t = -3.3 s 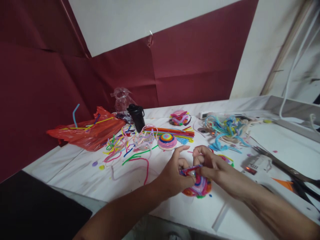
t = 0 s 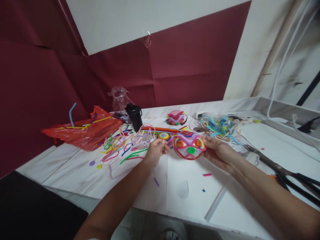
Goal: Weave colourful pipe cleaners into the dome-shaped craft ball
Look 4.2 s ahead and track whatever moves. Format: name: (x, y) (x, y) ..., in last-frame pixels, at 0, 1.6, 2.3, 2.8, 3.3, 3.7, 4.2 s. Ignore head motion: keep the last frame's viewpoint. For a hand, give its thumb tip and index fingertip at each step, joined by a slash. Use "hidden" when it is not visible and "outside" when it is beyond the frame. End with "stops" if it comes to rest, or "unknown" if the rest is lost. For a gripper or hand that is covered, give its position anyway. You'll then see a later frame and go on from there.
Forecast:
pink pipe-cleaner face dome with orange eyes and green nose: hidden (196, 153) (197, 148) (187, 148) (184, 150) (187, 147) (198, 149)
left hand: (168, 140)/(166, 143) (160, 142)/(161, 142) (169, 145)/(169, 132) (176, 137)/(180, 140) (175, 142)/(175, 143) (170, 133)/(173, 138) (172, 148)/(168, 132)

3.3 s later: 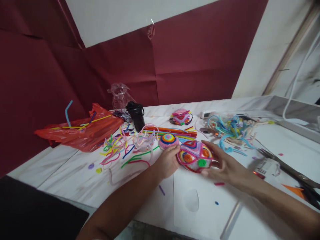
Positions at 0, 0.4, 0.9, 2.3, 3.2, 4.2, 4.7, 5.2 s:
pink pipe-cleaner face dome with orange eyes and green nose: (194, 156) (198, 154) (211, 155) (198, 153) (201, 159) (195, 157) (191, 157) (191, 158)
rainbow-ringed pipe-cleaner dome: (169, 141) (169, 141) (172, 141) (181, 142) (180, 152) (180, 151) (179, 150) hidden
left hand: (183, 146)/(184, 147) (178, 136)/(180, 141) (178, 151)/(173, 134) (180, 137)/(188, 139) (182, 141)/(186, 146) (188, 151)/(186, 147) (193, 175)/(190, 144) (192, 172)/(186, 139)
right hand: (200, 169)/(198, 142) (199, 165)/(202, 141) (213, 165)/(216, 141) (204, 167)/(206, 138) (207, 171)/(200, 144) (203, 170)/(197, 144) (198, 169)/(193, 143) (193, 172)/(196, 144)

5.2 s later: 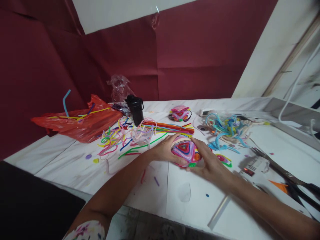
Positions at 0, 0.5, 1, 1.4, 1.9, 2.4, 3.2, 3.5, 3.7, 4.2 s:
pink pipe-cleaner face dome with orange eyes and green nose: (186, 152) (186, 155) (184, 155) (185, 154) (183, 154) (183, 154) (185, 152) (190, 146) (191, 147) (185, 144)
left hand: (186, 165)/(183, 134) (178, 139)/(183, 136) (178, 139)/(182, 137) (178, 139)/(183, 137) (179, 138)/(183, 138) (179, 138)/(183, 137) (178, 140)/(180, 138) (190, 166)/(180, 129) (193, 170)/(179, 129) (189, 158)/(178, 132)
right hand: (187, 166)/(192, 139) (187, 167)/(193, 140) (187, 168)/(192, 141) (187, 167)/(192, 141) (187, 167)/(189, 142) (188, 166)/(188, 142) (189, 165)/(192, 139) (192, 161)/(199, 133) (193, 159)/(199, 133) (187, 158)/(194, 132)

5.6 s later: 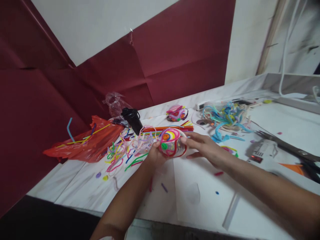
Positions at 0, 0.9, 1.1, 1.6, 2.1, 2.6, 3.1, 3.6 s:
pink pipe-cleaner face dome with orange eyes and green nose: (170, 142) (176, 141) (178, 138) (179, 136) (178, 135) (177, 136) (179, 140) (179, 146)
left hand: (161, 140)/(172, 138) (164, 136)/(176, 137) (165, 137)/(176, 136) (168, 139)/(168, 131) (166, 138)/(167, 131) (168, 138)/(168, 133) (166, 137)/(171, 137) (181, 150)/(174, 135)
right hand: (177, 138)/(177, 137) (179, 133)/(175, 136) (184, 130)/(177, 135) (187, 128)/(181, 131) (185, 129)/(179, 132) (185, 129)/(179, 132) (186, 131)/(182, 131) (186, 143)/(180, 135)

